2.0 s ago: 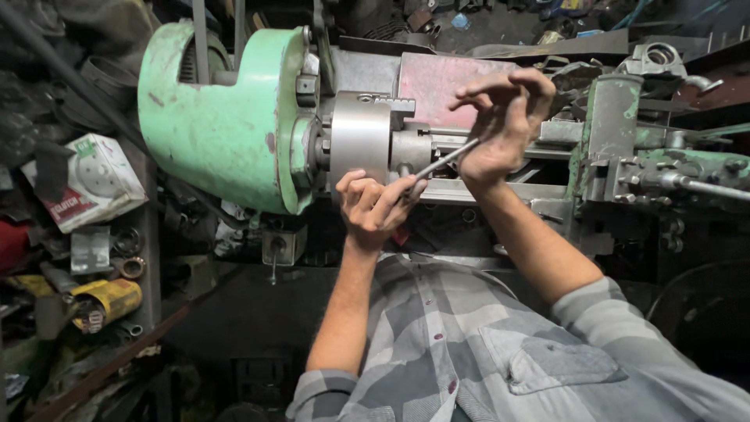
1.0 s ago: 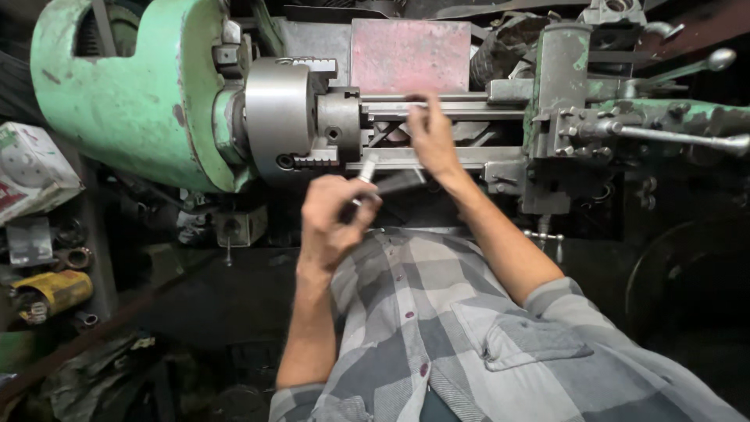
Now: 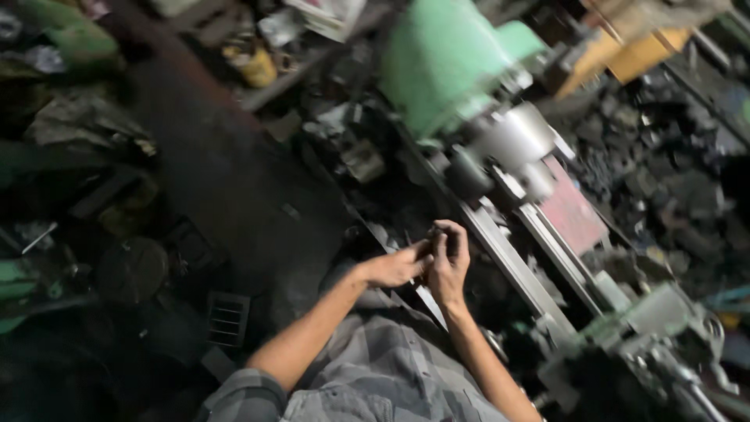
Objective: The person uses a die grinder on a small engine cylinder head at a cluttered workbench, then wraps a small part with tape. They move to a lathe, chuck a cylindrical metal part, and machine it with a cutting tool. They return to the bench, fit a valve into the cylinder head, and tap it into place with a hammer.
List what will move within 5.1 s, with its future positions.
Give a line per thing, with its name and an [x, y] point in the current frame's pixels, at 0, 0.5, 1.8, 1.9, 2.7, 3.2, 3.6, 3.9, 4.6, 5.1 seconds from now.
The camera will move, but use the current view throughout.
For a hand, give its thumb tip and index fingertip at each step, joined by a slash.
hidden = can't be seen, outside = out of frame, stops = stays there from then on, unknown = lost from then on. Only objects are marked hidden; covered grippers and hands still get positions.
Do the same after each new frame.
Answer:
small cylindrical metal valve guide: [435, 233] [217, 158] hidden hidden hidden outside outside outside outside outside
left hand: [432, 259]/[443, 245] [240, 182]/[244, 169] outside outside outside outside outside outside outside outside
right hand: [439, 233]/[438, 225] [220, 160]/[218, 154] outside outside outside outside outside outside outside outside

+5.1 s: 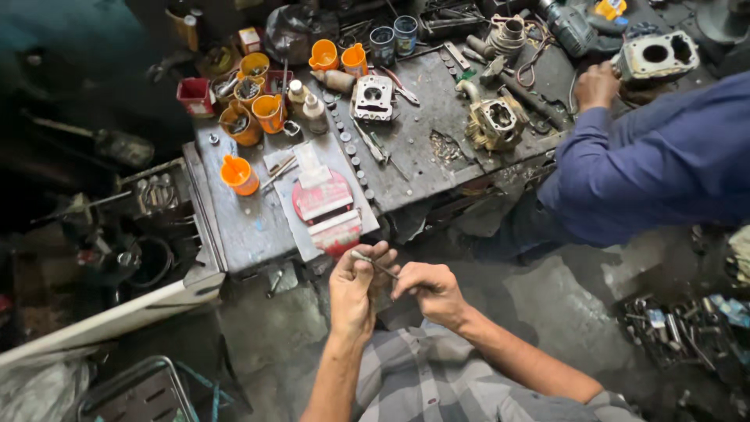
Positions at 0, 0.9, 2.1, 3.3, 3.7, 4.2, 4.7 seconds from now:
small cylindrical metal valve guide: [361, 257] [359, 173] hidden [358, 154] [365, 158] [381, 153] [360, 158]
thin steel engine valve: [386, 271] [422, 192] hidden hidden hidden hidden [368, 173]
tan cylinder head with intake pipe: [495, 122] [495, 122] [431, 133] [430, 126] stops
left hand: [365, 262]/[375, 252] [368, 181]/[368, 180] [365, 176]/[373, 178] [359, 156]/[371, 159] [366, 160]/[378, 163] [378, 150]/[387, 152] [356, 154]/[362, 155]
right hand: [416, 287]/[401, 291] [425, 173]/[440, 147] [419, 156]/[452, 122] [457, 137]/[468, 114] [468, 152]/[455, 141] [406, 166]/[398, 151] [377, 164]/[376, 164]

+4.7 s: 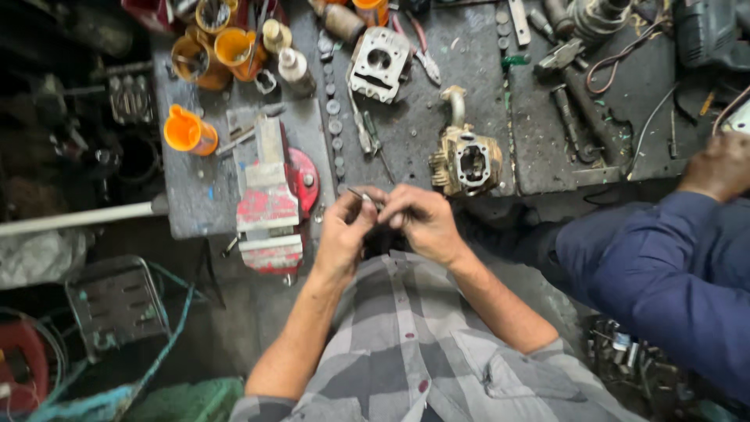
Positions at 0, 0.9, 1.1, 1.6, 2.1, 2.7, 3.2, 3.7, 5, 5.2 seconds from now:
small cylindrical metal valve guide: [367, 199] hidden hidden [388, 240] [402, 199] [401, 224] [448, 205] [497, 165] [538, 136] [526, 145]
thin steel engine valve: [377, 204] hidden hidden hidden [460, 81] stops
left hand: [363, 196]/[372, 193] [383, 326]/[388, 252] outside [390, 246]/[405, 232] [401, 208]/[397, 193] [397, 216]/[398, 212] [410, 228]/[408, 208] [345, 163]/[311, 151] [526, 143]/[514, 126] [509, 154]/[505, 133]
right hand: [386, 215]/[383, 217] [362, 220]/[392, 195] [387, 123]/[377, 116] [474, 16]/[478, 11] [414, 202]/[408, 186] [418, 234]/[413, 219] [457, 209]/[461, 199] [509, 164]/[507, 153] [544, 144]/[546, 133] [541, 150]/[544, 137]

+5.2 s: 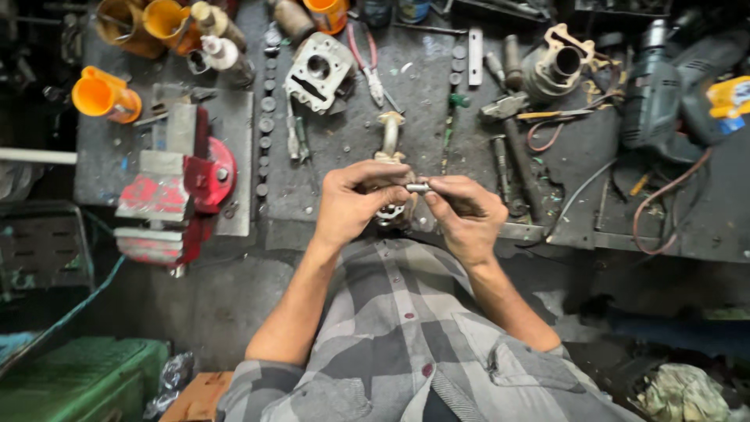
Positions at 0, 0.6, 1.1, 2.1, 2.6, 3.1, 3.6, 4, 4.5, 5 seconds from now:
small cylindrical metal valve guide: [417, 188] [426, 189] [436, 163] [423, 156] [422, 150] [422, 142] hidden hidden hidden [442, 169]
left hand: [401, 192]/[400, 170] [411, 190]/[415, 180] [439, 173]/[443, 150] [415, 160]/[421, 142] [413, 154]/[414, 137] [353, 133]/[356, 121] [336, 162]/[341, 153] [353, 163]/[357, 152] [381, 161]/[385, 151] [383, 168]/[387, 153]
right hand: [430, 196]/[434, 183] [433, 200]/[441, 190] [441, 180]/[451, 176] [429, 162]/[429, 155] [427, 163]/[428, 153] [436, 148]/[433, 134] [455, 141]/[459, 133] [448, 169]/[460, 163] [448, 175]/[456, 155] [450, 177]/[462, 158]

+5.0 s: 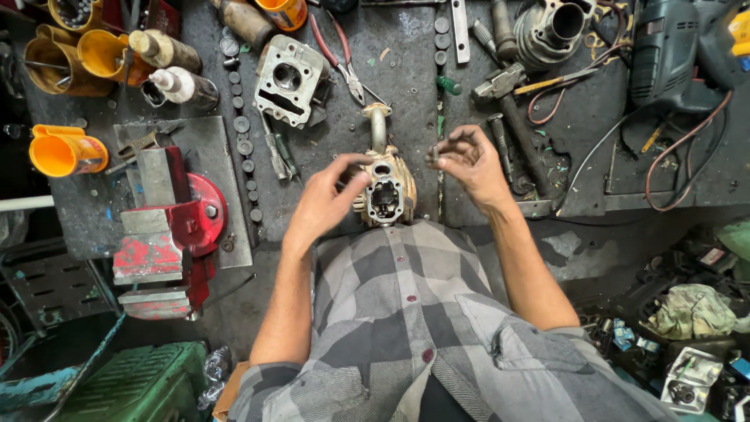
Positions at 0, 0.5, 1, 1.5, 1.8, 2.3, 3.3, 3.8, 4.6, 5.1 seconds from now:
small cylindrical metal valve guide: [431, 156] [397, 169] [400, 171] [387, 142] hidden hidden hidden hidden hidden hidden
left hand: [368, 175]/[369, 156] [394, 179]/[386, 168] [379, 157]/[381, 154] [346, 150]/[356, 163] [311, 154]/[321, 166] [312, 160]/[323, 171] [325, 158]/[335, 168] [376, 189]/[374, 149] [375, 185]/[404, 149] [374, 190]/[392, 154]
right hand: [441, 163]/[452, 140] [407, 177]/[410, 156] [413, 175]/[416, 164] [402, 147]/[398, 135] [382, 162]/[380, 148] [381, 164]/[374, 153] [380, 154]/[371, 152] [400, 126]/[410, 113] [414, 152]/[415, 150] [420, 152]/[419, 151]

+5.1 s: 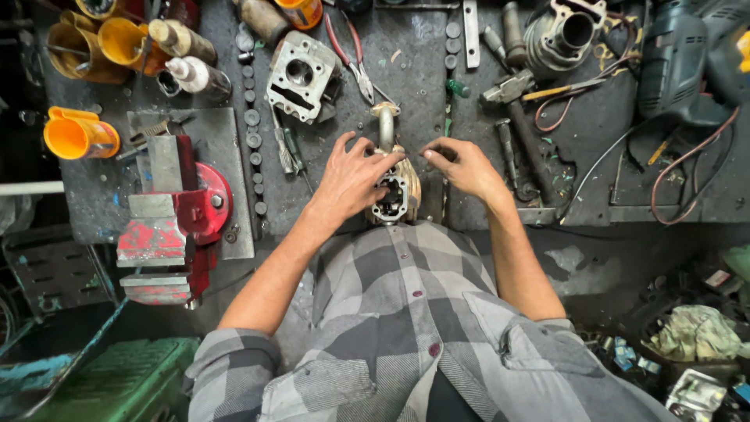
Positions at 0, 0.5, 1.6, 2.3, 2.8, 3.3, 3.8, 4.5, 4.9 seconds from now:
left hand: [381, 191]/[401, 155] [383, 193]/[405, 157] [385, 229]/[390, 164] [390, 234]/[390, 177] [391, 232]/[391, 176] [390, 235]/[393, 171] [390, 232]/[394, 171] [387, 231]/[388, 165] [391, 220]/[368, 154]
right hand: [428, 156]/[427, 155] [430, 160]/[428, 156] [410, 195]/[422, 177] [413, 201]/[425, 182] [414, 201]/[426, 182] [412, 198]/[424, 181] [412, 196]/[428, 179] [524, 104]/[529, 94] [496, 43]/[502, 31]

